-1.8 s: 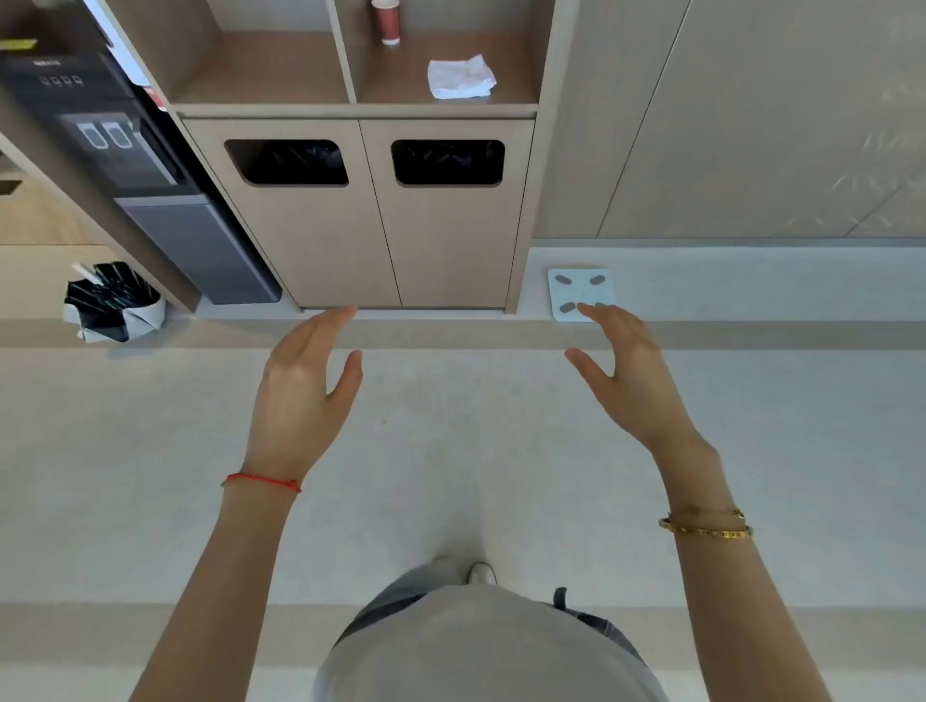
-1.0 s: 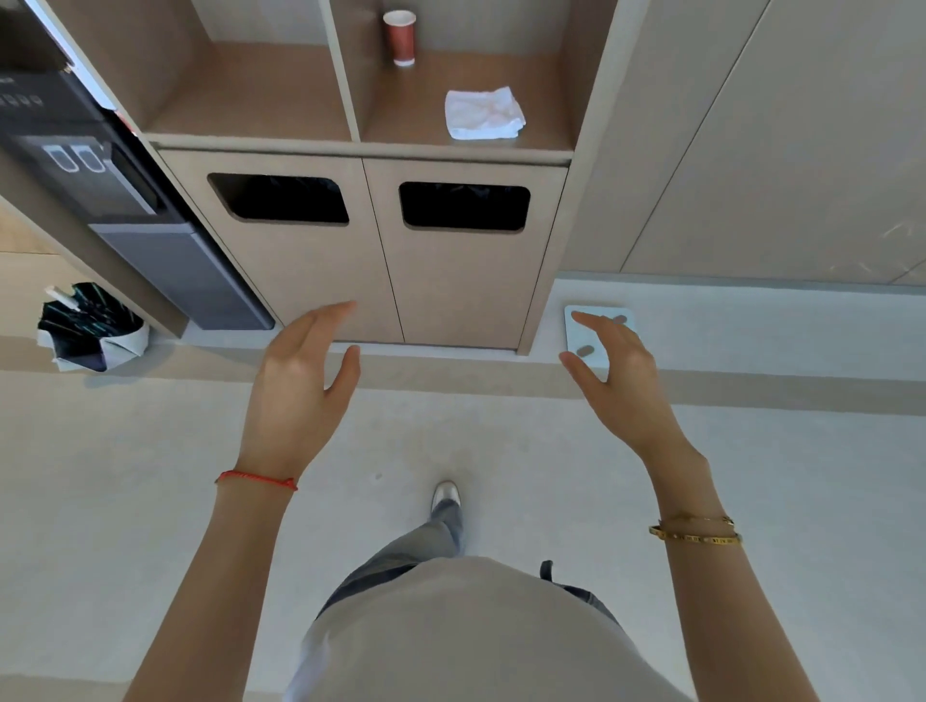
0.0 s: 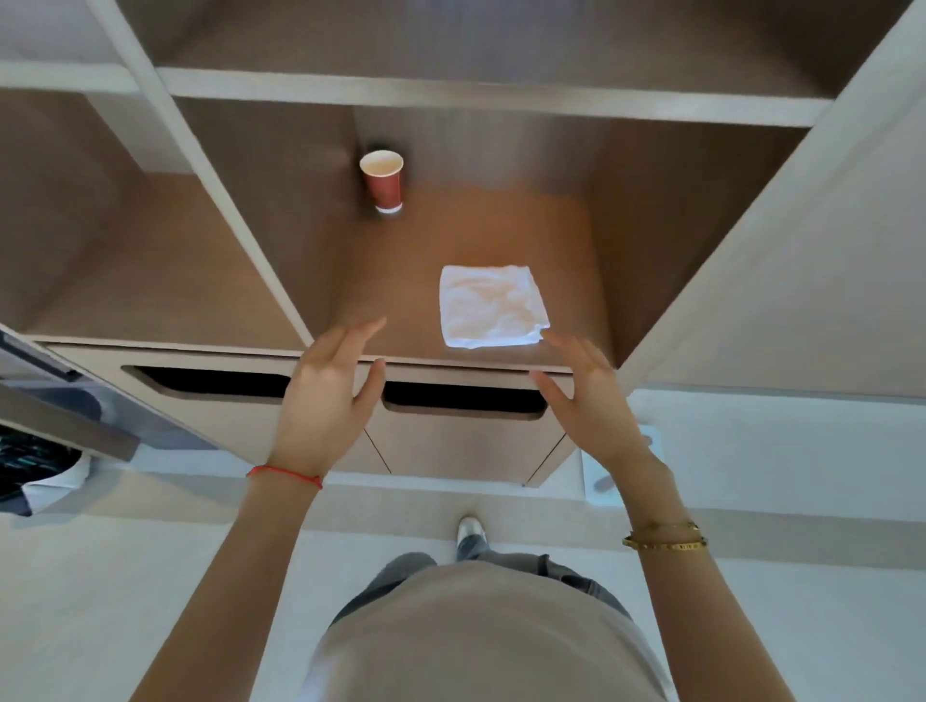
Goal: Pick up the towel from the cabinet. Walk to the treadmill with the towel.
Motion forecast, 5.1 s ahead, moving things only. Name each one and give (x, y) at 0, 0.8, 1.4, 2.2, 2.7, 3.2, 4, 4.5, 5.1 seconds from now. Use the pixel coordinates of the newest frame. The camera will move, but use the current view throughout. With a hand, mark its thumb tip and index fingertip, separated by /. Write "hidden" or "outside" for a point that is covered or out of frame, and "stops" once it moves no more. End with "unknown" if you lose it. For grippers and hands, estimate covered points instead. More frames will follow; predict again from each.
white folded towel: (492, 305) (482, 303) (503, 320) (742, 585) outside outside hidden hidden hidden
left hand: (373, 363)/(376, 324) (409, 331)/(409, 313) (411, 327)/(418, 311) (632, 466)/(656, 456) outside outside unknown
right hand: (536, 372)/(542, 335) (490, 314)/(525, 283) (518, 335)/(533, 318) (747, 637)/(788, 637) outside outside unknown

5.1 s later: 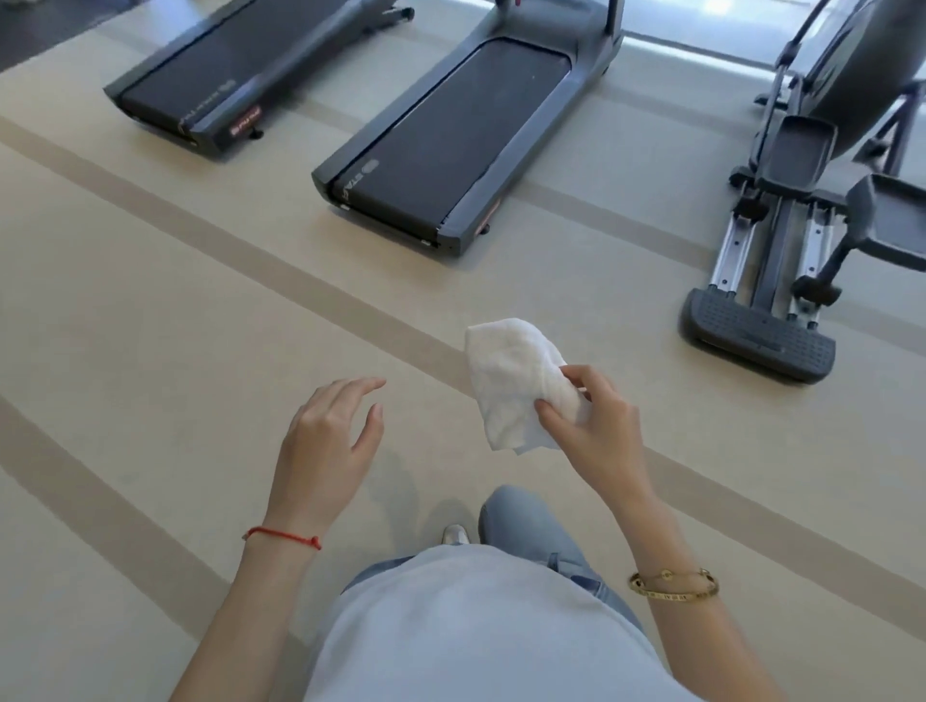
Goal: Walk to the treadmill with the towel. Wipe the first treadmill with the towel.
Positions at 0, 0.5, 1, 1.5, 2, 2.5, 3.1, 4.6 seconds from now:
white folded towel: (518, 384) (556, 189) (586, 70) outside outside outside outside outside
left hand: (370, 410)/(376, 387) (445, 187)/(449, 175) (500, 68)/(503, 63) outside outside outside outside outside
right hand: (542, 404)/(555, 377) (571, 201)/(580, 184) (599, 80)/(607, 66) outside outside outside outside outside

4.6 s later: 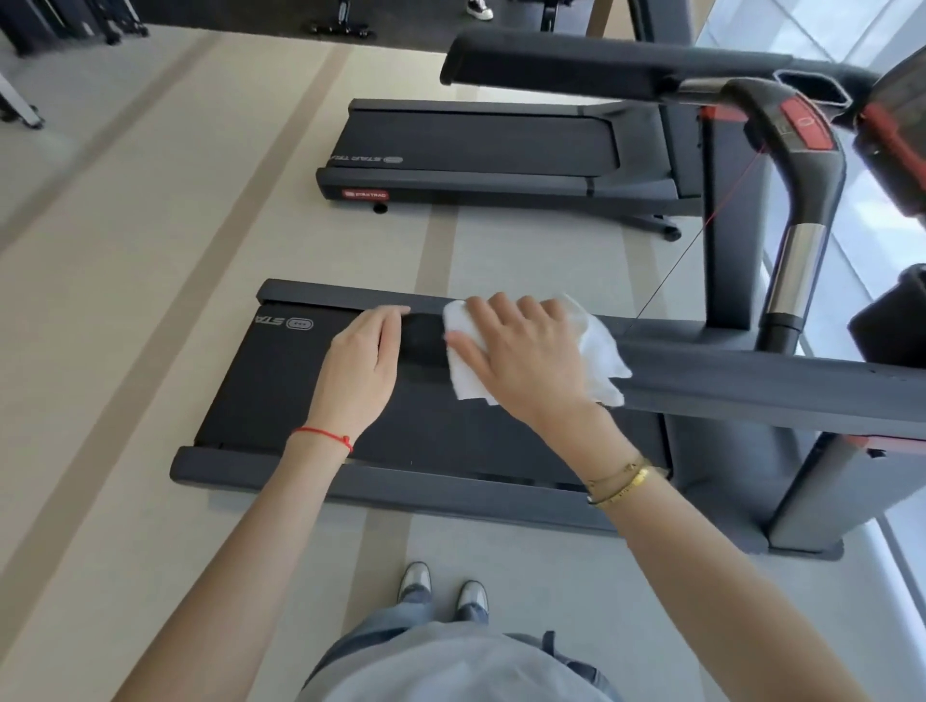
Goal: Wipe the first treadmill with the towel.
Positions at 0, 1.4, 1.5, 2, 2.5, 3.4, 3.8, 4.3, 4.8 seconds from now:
white folded towel: (535, 350) (544, 348) (512, 345) (496, 345) (518, 342) (548, 346) (561, 354) (556, 358) (526, 346)
left hand: (388, 316)/(408, 314) (385, 326)/(402, 314) (385, 326)/(402, 313) (386, 326)/(404, 313) (408, 316)/(421, 318) stops
right hand: (458, 323)/(493, 318) (512, 303)/(516, 339) (478, 302)/(484, 333) (459, 306)/(467, 324) (485, 308)/(488, 330) (520, 310)/(517, 336) (496, 345)/(520, 314) (517, 321)/(529, 318) (485, 297)/(495, 336)

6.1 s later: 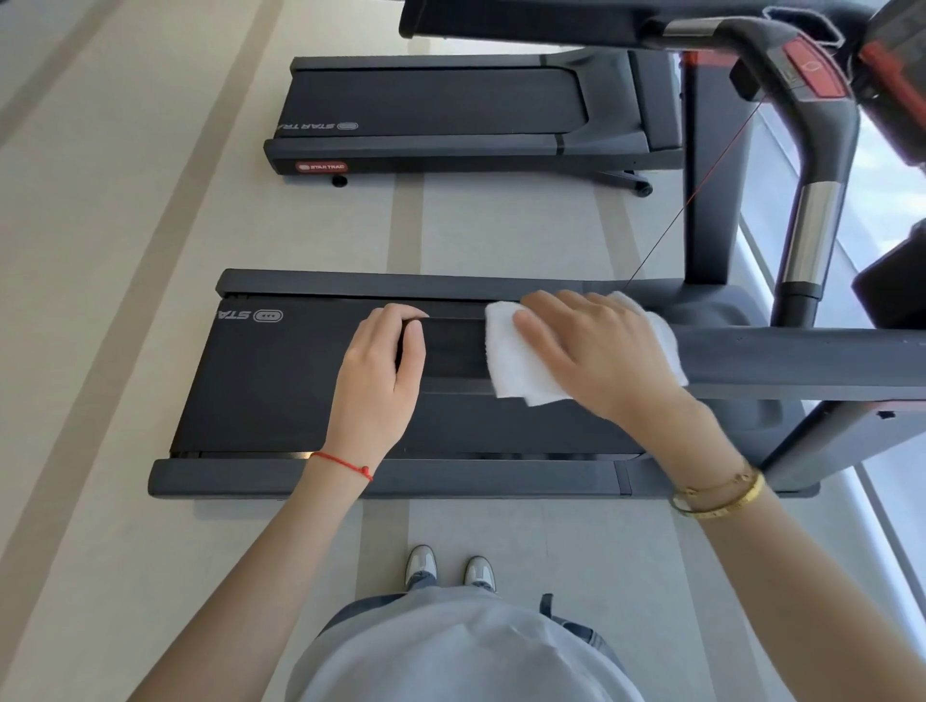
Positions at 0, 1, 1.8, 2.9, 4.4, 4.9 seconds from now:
white folded towel: (582, 349) (543, 346) (572, 348) (629, 357) (702, 349) (731, 351)
left hand: (406, 321)/(421, 321) (408, 322)/(422, 322) (419, 322)/(437, 316) (510, 301)/(510, 315) (530, 300)/(534, 314) (533, 301)/(536, 317)
right hand: (533, 314)/(546, 327) (489, 297)/(517, 327) (532, 297)/(542, 326) (594, 343)/(594, 317) (651, 312)/(654, 332) (679, 304)/(682, 333)

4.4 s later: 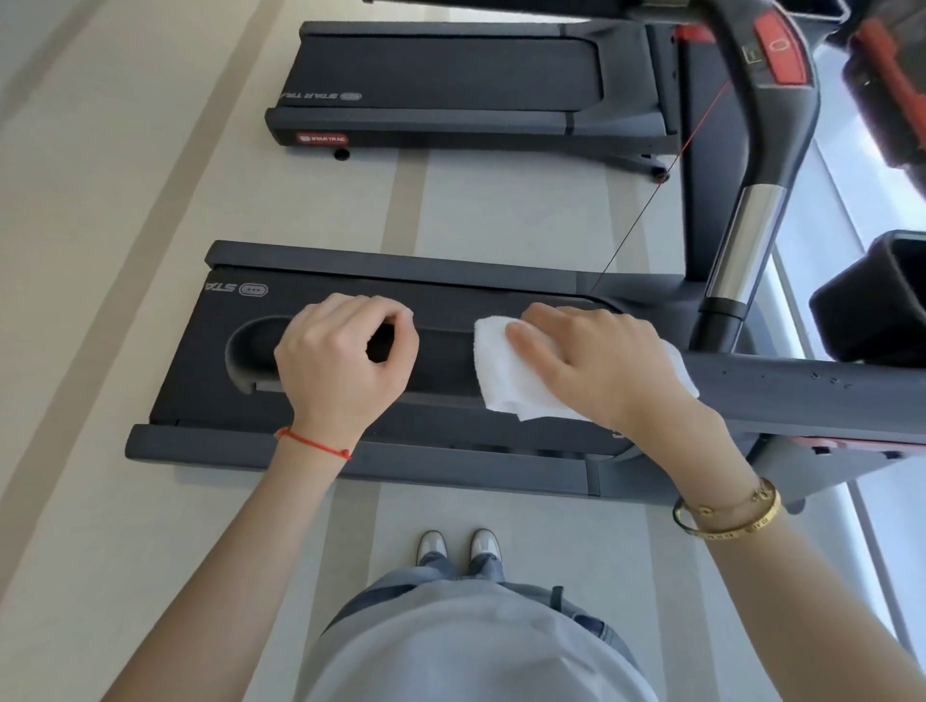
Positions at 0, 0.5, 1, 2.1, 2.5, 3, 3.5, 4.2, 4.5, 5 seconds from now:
white folded towel: (579, 369) (619, 372) (599, 376) (574, 379) (709, 394) (784, 398) (818, 398) (817, 397) (758, 394) (775, 396)
left hand: (389, 303)/(402, 318) (391, 304)/(402, 321) (392, 303)/(399, 324) (397, 308)/(398, 330) (526, 331)/(523, 341) (653, 317)/(624, 344) (635, 316)/(611, 350) (634, 328)/(634, 337) (633, 331)/(632, 341) (643, 332)/(639, 334)
right hand: (521, 324)/(537, 344) (562, 317)/(576, 347) (543, 374)/(554, 336) (522, 371)/(544, 334) (668, 372)/(681, 340) (750, 368)/(747, 343) (778, 391)/(771, 350) (762, 400)/(763, 348) (709, 389)/(714, 344) (726, 395)/(737, 352)

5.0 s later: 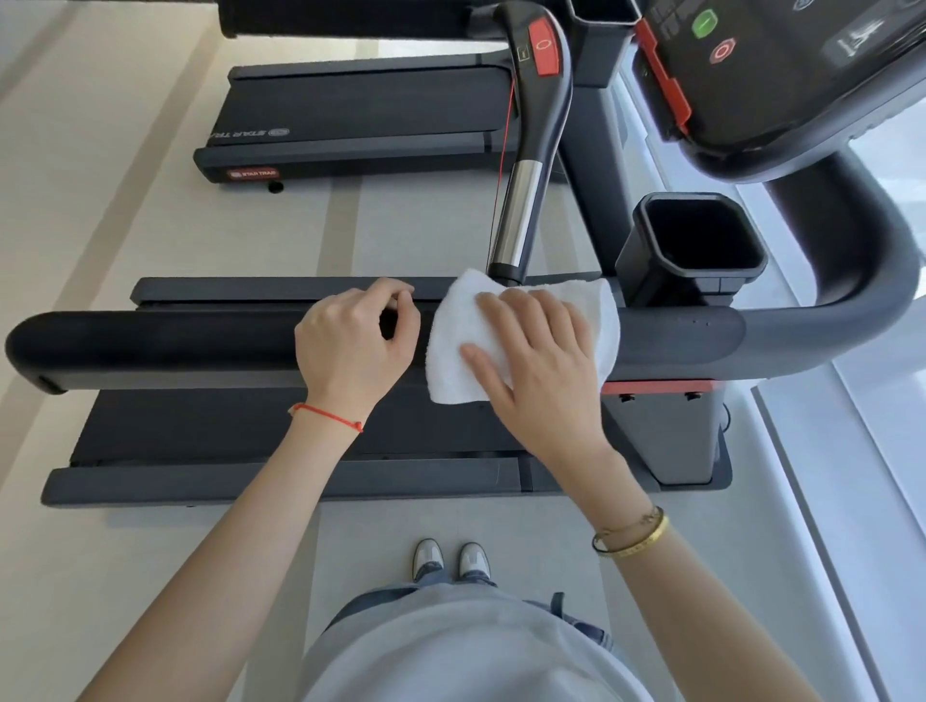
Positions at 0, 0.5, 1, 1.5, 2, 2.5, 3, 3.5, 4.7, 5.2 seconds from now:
white folded towel: (522, 336) (535, 335) (641, 335) (617, 336) (639, 332) (622, 330) (659, 338) (694, 338) (740, 250) (735, 250)
left hand: (395, 289)/(406, 294) (396, 288)/(405, 290) (442, 284)/(449, 287) (452, 287)/(459, 298) (448, 290)/(457, 303) (448, 289)/(458, 304) (456, 289)/(468, 286) (539, 289)/(550, 279) (662, 198)/(648, 181) (656, 213)/(647, 190)
right hand: (472, 338)/(493, 302) (491, 338)/(509, 301) (610, 319)/(623, 293) (580, 313)/(586, 297) (603, 304)/(606, 295) (583, 300)/(591, 293) (614, 318)/(633, 296) (673, 314)/(678, 296) (732, 221)/(744, 220) (723, 216)/(711, 199)

